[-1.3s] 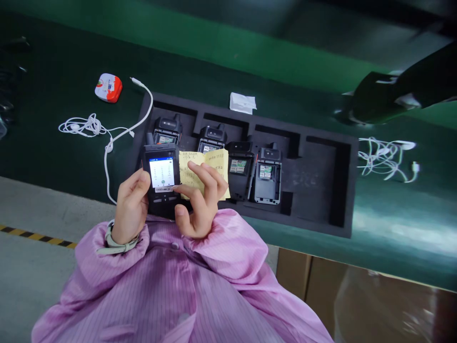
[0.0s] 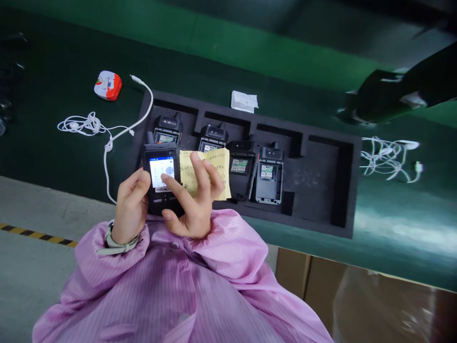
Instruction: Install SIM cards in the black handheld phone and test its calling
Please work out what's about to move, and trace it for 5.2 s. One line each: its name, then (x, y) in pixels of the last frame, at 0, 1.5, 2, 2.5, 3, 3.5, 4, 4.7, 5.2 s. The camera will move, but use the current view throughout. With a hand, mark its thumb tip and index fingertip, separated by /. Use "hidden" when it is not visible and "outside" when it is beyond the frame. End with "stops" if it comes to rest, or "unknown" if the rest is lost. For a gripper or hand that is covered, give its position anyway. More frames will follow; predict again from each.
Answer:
right hand: (166, 212)/(162, 176) (169, 207)/(171, 166) (160, 221)/(160, 182) (172, 216)/(170, 181) (170, 225)/(166, 184) (167, 213)/(167, 176) (164, 217)/(163, 179) (176, 219)/(172, 182) (173, 203)/(174, 168)

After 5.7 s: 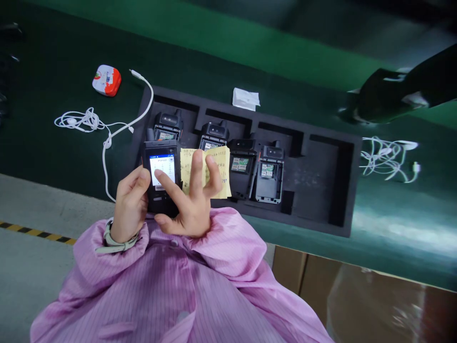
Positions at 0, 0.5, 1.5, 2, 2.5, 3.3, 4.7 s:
right hand: (153, 217)/(156, 172) (173, 213)/(170, 179) (180, 205)/(180, 178) (175, 195)/(177, 172) (167, 194)/(169, 161) (163, 195)/(167, 163) (178, 198)/(168, 190)

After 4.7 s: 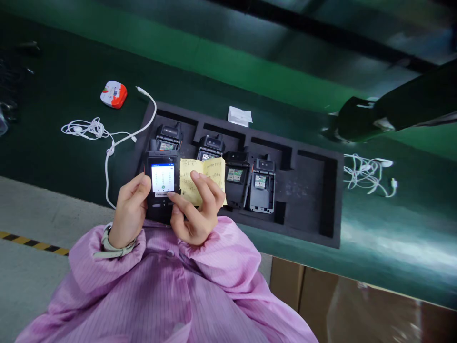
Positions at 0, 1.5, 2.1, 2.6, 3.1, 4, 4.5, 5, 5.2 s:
black handheld phone with lit screen: (163, 184) (164, 184) (164, 183) (164, 181) (159, 179) (153, 183) stops
yellow handwritten paper note: (203, 182) (203, 182) (203, 181) (204, 180) (201, 176) stops
left hand: (155, 175)/(153, 193) (158, 175)/(149, 197) (156, 173)/(155, 190) (159, 174)/(150, 196) (150, 173)/(147, 192) (145, 176)/(145, 192) (148, 178)/(140, 198) (146, 176)/(139, 195) (148, 174)/(141, 193)
right hand: (177, 205)/(168, 196) (184, 201)/(172, 191) (180, 204)/(185, 179) (156, 211)/(158, 187) (217, 204)/(235, 186) (226, 213)/(246, 193) stops

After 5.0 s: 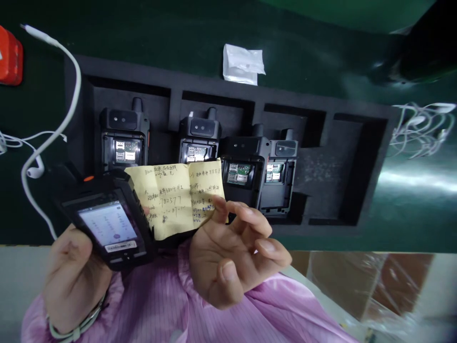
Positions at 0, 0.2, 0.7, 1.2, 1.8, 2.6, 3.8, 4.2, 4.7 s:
black handheld phone with lit screen: (109, 223) (108, 224) (105, 223) (105, 223) (104, 222) hidden (91, 226) (96, 231) (95, 246)
yellow handwritten paper note: (179, 198) (178, 198) (177, 199) (177, 199) (177, 198) (178, 206) (168, 195) (171, 205) (169, 229)
right hand: (225, 261)/(261, 250) (225, 260)/(264, 249) (220, 253)/(257, 230) (218, 253)/(263, 232) (217, 252)/(251, 224) (209, 251)/(252, 238) (139, 256)/(152, 221) (146, 294)/(136, 258) (83, 342)/(89, 259)

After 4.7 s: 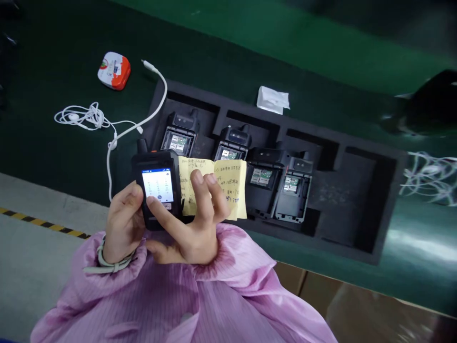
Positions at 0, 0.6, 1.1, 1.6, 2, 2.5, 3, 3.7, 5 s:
left hand: (148, 186)/(155, 185) (152, 187)/(150, 189) (147, 184)/(155, 190) (146, 185)/(155, 192) (145, 185)/(154, 195) (150, 182)/(151, 189) (151, 183)/(151, 187) (146, 184)/(151, 198) (146, 182)/(153, 194)
right hand: (145, 246)/(149, 201) (174, 245)/(169, 201) (147, 249)/(155, 199) (166, 254)/(164, 201) (166, 253)/(164, 199) (162, 244)/(166, 197) (169, 245)/(169, 198) (154, 234)/(157, 192) (168, 231)/(167, 199)

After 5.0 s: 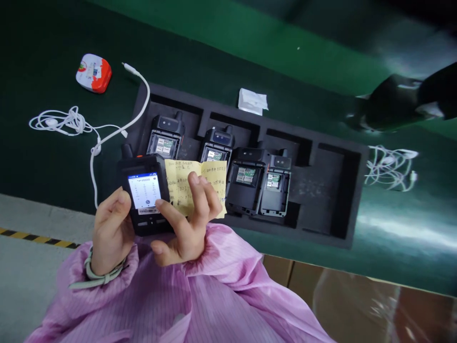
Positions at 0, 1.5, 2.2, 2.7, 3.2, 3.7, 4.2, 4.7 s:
left hand: (133, 189)/(140, 200) (132, 190)/(137, 208) (131, 190)/(140, 206) (132, 192)/(142, 200) (134, 193)/(138, 210) (134, 191)/(138, 208) (133, 191)/(142, 204) (133, 190)/(141, 205)
right hand: (157, 237)/(156, 204) (145, 257)/(148, 205) (156, 264)/(151, 210) (161, 244)/(160, 206) (141, 254)/(141, 204) (144, 263)/(141, 207) (160, 253)/(155, 205) (155, 251)/(153, 203)

